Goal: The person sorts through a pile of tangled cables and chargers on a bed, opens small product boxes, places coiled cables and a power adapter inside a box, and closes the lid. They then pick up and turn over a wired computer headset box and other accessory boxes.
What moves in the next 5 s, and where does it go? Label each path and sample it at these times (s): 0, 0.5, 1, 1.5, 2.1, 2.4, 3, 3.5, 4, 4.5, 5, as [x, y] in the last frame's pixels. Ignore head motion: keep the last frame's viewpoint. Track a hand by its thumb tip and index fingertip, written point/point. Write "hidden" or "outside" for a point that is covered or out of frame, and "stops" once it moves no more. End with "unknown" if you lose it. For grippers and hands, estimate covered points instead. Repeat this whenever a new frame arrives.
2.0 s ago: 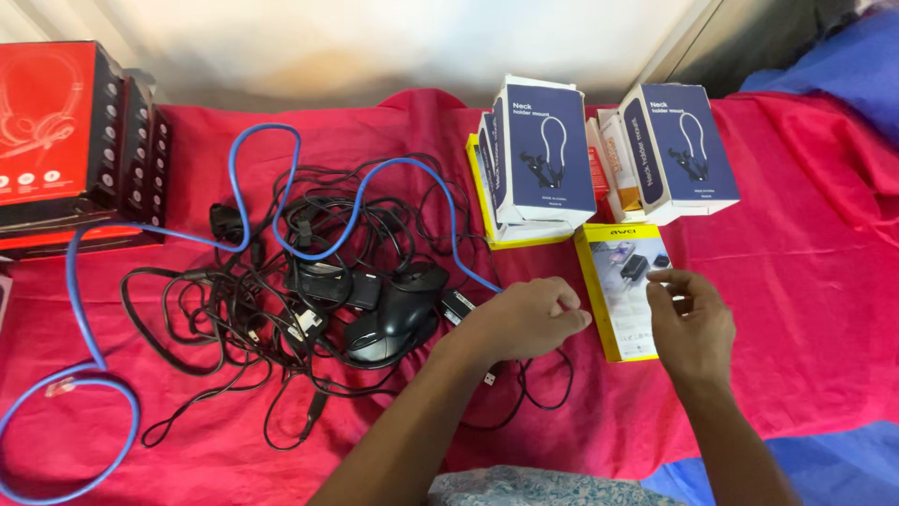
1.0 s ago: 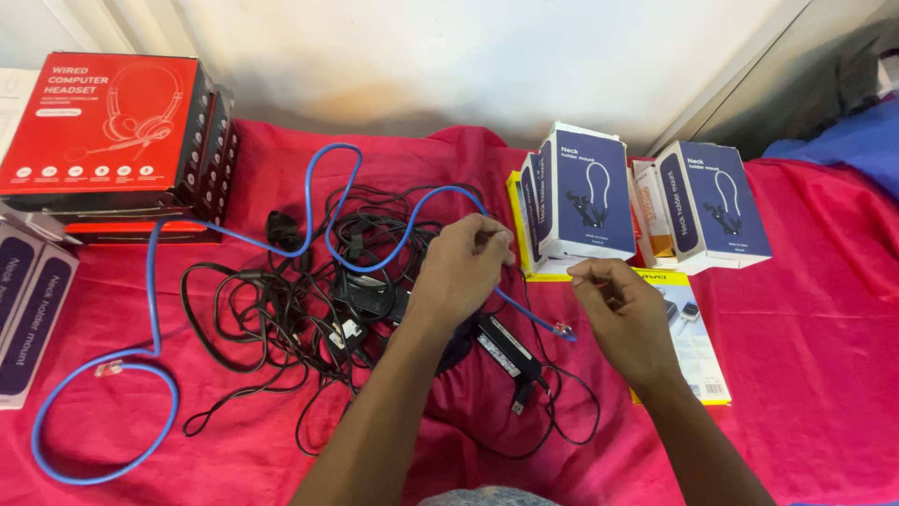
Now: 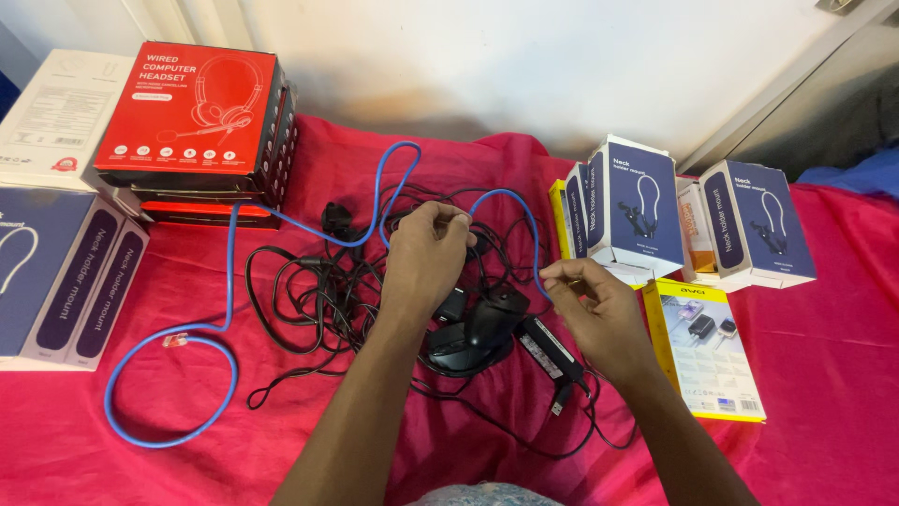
navy neck holder mount box with taped top: [35, 271] [35, 271] [35, 271] [35, 271] [35, 271] [35, 271] [35, 271] [35, 271] [26, 263] [53, 262] [95, 264]
left hand: [460, 216]/[461, 219] [399, 201]/[398, 204] [385, 197]/[385, 203] [375, 197]/[373, 200] [332, 211]/[330, 215] [254, 205]/[250, 203] [135, 278]/[3, 265] [91, 301]/[10, 299] [127, 288]/[22, 272] [131, 287]/outside [175, 290]/[5, 289]
right hand: [550, 287]/[544, 278] [546, 278]/[540, 269] [522, 281]/[517, 273] [519, 276]/[514, 266] [496, 260]/[492, 245] [400, 260]/[393, 229] [287, 291]/[279, 258] [266, 301]/[262, 273] [274, 294]/[276, 274] [271, 297]/[270, 277] [287, 291]/[284, 272]

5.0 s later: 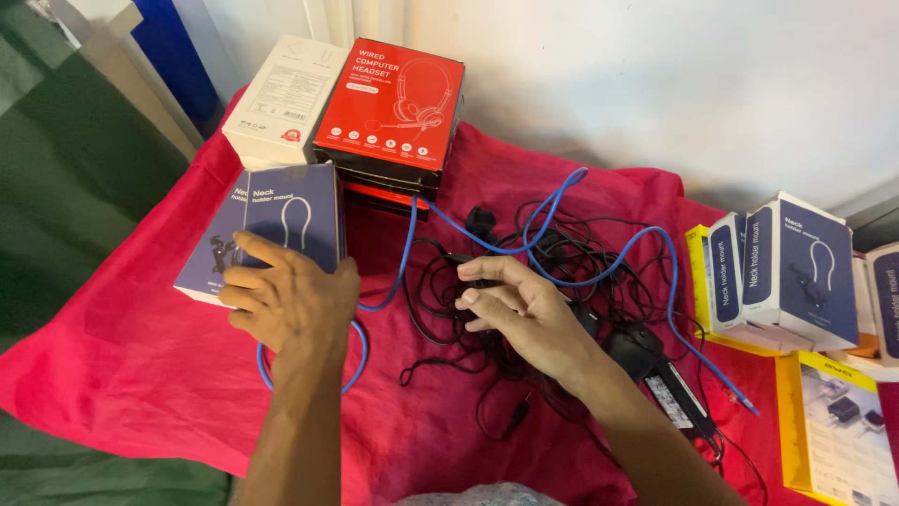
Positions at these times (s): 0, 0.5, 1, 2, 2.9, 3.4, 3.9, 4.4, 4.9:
navy neck holder mount box with taped top: [292, 229] [365, 252] [396, 253] [535, 268] [640, 294] [657, 296] [672, 305] stops
left hand: [349, 266]/[229, 238] [419, 292]/[299, 264] [444, 298]/[330, 261] [568, 335]/[471, 264] [663, 326]/[561, 265] [648, 296]/[573, 272] [664, 306]/[594, 292] [663, 300]/[595, 281] [666, 296]/[599, 281]
right hand: [475, 294]/[463, 273] [475, 312]/[464, 288] [484, 318]/[473, 292] [572, 287]/[562, 268] [667, 303]/[667, 259] [695, 315]/[696, 258] [708, 320]/[703, 268] [708, 315]/[706, 267] [710, 311]/[700, 266]

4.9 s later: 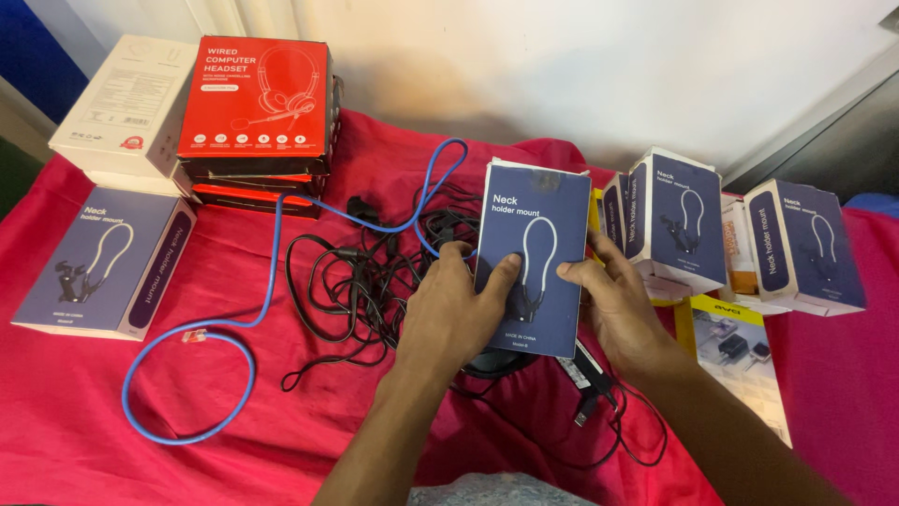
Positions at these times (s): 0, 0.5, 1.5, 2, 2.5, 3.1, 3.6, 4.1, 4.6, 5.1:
navy neck holder mount box with taped top: [532, 260] [546, 262] [549, 268] [568, 258] [577, 255] [575, 259] [575, 265] [572, 289] [581, 290] [581, 279]
black power adapter with coiled cable: hidden hidden hidden hidden hidden hidden hidden [559, 229] [571, 226] [580, 218]
left hand: [512, 257]/[463, 252] [522, 255]/[487, 255] [519, 246]/[488, 252] [543, 244]/[509, 243] [555, 230]/[527, 240] [548, 233]/[526, 242] [559, 207]/[531, 181] [515, 169]/[515, 206] [544, 182]/[509, 179] [511, 212]/[527, 195]
right hand: [566, 267]/[564, 224] [584, 281]/[578, 217] [575, 266]/[569, 217] [600, 240]/[588, 213] [607, 246]/[601, 214] [609, 248]/[602, 219] [605, 253]/[594, 227] [598, 268]/[583, 245] [611, 269]/[594, 242] [617, 261]/[599, 234]

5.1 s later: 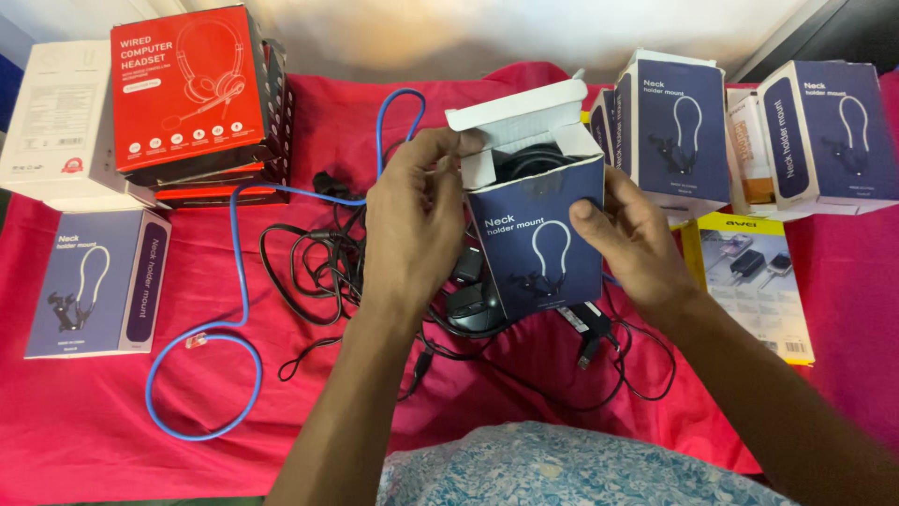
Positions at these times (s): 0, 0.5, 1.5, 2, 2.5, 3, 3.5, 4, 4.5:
navy neck holder mount box with taped top: [541, 232] [536, 233] [537, 273] [525, 268] [528, 275] [530, 267] [534, 262] [537, 256] [562, 261]
black power adapter with coiled cable: [531, 163] [528, 164] [499, 225] [483, 230] [483, 229] [483, 213] [464, 186] [432, 172] [402, 170]
left hand: [448, 173]/[466, 148] [494, 174]/[495, 148] [491, 248]/[473, 239] [478, 243]/[452, 225] [478, 239]/[453, 213] [465, 227]/[470, 190] [457, 188]/[441, 153] [384, 159]/[377, 117] [323, 152]/[309, 130]
right hand: [580, 206]/[563, 174] [576, 208]/[562, 181] [555, 257]/[546, 202] [542, 257]/[532, 200] [545, 261]/[534, 203] [535, 252]/[525, 204] [543, 234]/[537, 187] [553, 220]/[546, 182] [576, 217]/[572, 193]

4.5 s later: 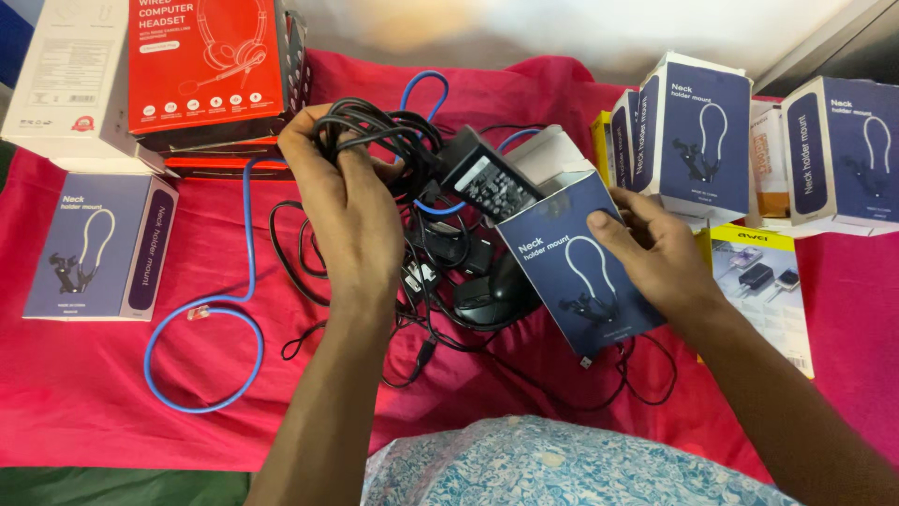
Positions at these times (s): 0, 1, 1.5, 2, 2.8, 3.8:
navy neck holder mount box with taped top: [579, 263] [633, 302] stops
black power adapter with coiled cable: [428, 159] [472, 179] [515, 193] [591, 190] [578, 222] [505, 211]
navy and white neck holder mount box: [698, 138] [721, 133] [765, 146] stops
left hand: [351, 135]/[339, 111] [414, 156]/[413, 135] [466, 145]/[426, 122] [426, 158]/[411, 124] [388, 154]/[358, 129] [369, 138]/[346, 121]
right hand: [596, 220]/[592, 195] [493, 247]/[501, 158] [546, 201]/[546, 165] [674, 123]/[653, 116] [609, 163]/[602, 179] [527, 251]/[548, 177]

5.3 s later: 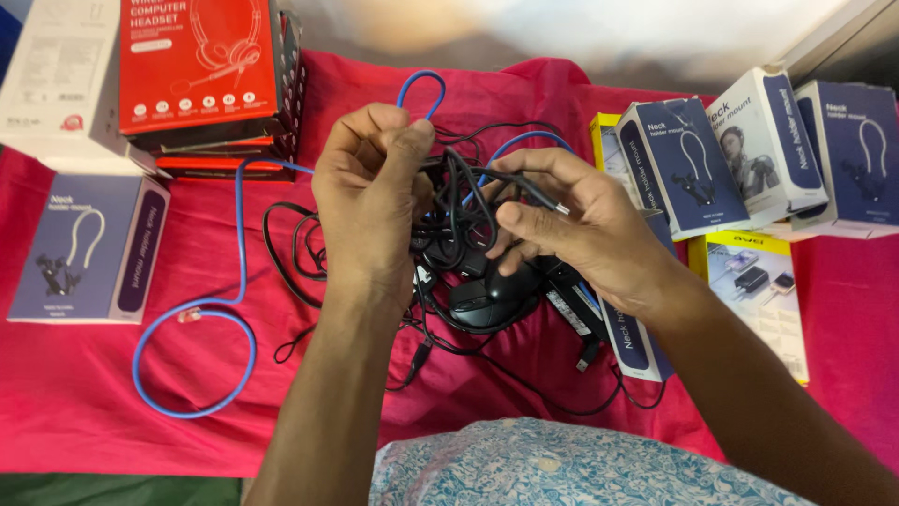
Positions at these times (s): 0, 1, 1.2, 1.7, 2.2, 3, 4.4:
black power adapter with coiled cable: [485, 218] [515, 202] [516, 195] [511, 207] [504, 210] [489, 214] [506, 220]
left hand: [420, 127]/[403, 124] [397, 174]/[394, 148] [388, 148]/[375, 131] [311, 125]/[296, 121] [262, 158]/[233, 153] [417, 129]/[411, 134] [426, 164]/[443, 139]
right hand: [510, 215]/[496, 173] [629, 103]/[610, 131] [623, 112]/[607, 133] [607, 149]/[624, 124] [684, 140]/[715, 122] [474, 205]/[473, 189] [513, 191]/[511, 165]

